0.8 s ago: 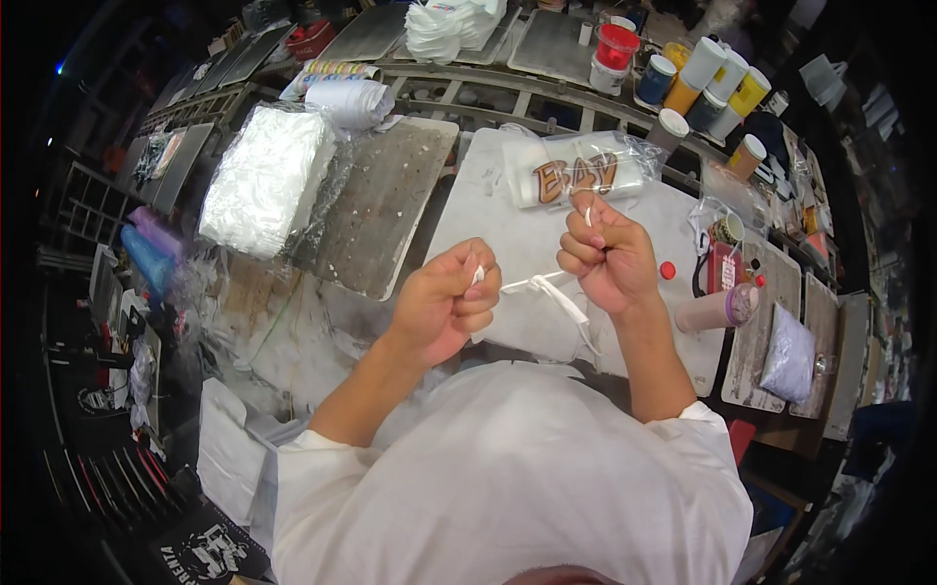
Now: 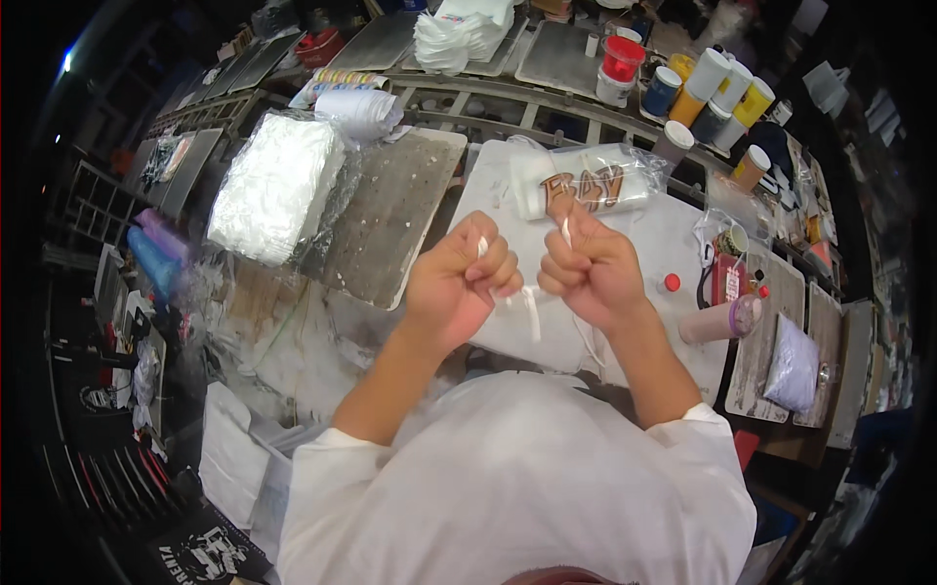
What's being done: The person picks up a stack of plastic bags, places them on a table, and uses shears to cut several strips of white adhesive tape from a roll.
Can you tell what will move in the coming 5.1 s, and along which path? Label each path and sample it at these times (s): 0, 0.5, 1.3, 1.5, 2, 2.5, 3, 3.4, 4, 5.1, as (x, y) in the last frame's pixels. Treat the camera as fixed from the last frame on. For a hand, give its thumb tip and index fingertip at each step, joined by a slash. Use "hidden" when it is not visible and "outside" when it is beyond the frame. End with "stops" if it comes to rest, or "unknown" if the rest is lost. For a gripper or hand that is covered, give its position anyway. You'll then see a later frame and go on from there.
long knotted white strip: (529, 295) (535, 349) (556, 331) (551, 345) (542, 360) (508, 133) (472, 137) (518, 175) (516, 253) (545, 243)
left hand: (474, 227)/(473, 244) (493, 285)/(486, 311) (490, 287)/(487, 314) (490, 311)/(486, 340) (482, 302)/(476, 330) (429, 136)/(440, 151) (272, 190)/(272, 203) (280, 218)/(284, 226) (353, 204)/(345, 210) (440, 258)/(438, 258)
right hand: (572, 218)/(566, 219) (570, 274)/(571, 287) (581, 270)/(583, 276) (577, 288)/(583, 298) (580, 292)/(578, 307) (585, 134)/(586, 141) (718, 124)/(717, 134) (747, 158)/(747, 159) (718, 277)/(717, 281) (675, 300)/(678, 292)

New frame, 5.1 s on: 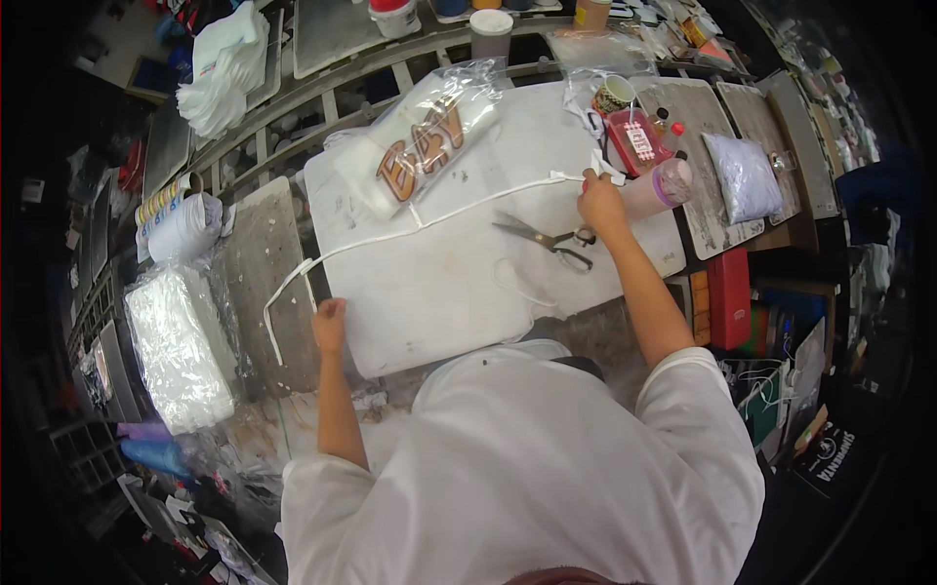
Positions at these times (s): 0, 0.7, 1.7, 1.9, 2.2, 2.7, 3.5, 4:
metal shears: (549, 241) (553, 244) (523, 263) (508, 258) (509, 279) (515, 259) (288, 291) (553, 314)
plastic-wrapped white bundle with orange lettering: (419, 148) (419, 148) (419, 148) (419, 148) (428, 133) (247, 193) (254, 252) (254, 252)
pink bottle with purple lid: (656, 190) (645, 200) (636, 165) stops
short white string loop: (527, 295) (527, 295) (527, 295) hidden hidden hidden hidden (474, 325)
left hand: (344, 299)/(343, 300) (524, 229)/(517, 224) (519, 280)/(509, 267) (478, 217)/(465, 207) (427, 166)/(416, 163) (273, 232)/(266, 227) (251, 334)/(247, 338) (380, 332)/(378, 322)
right hand: (589, 193)/(588, 181) (634, 217)/(663, 195) (558, 264)/(567, 237) (522, 271)/(523, 259) (520, 293)/(533, 277) (513, 285)/(524, 281) (300, 310)/(310, 310) (538, 341)/(561, 336)

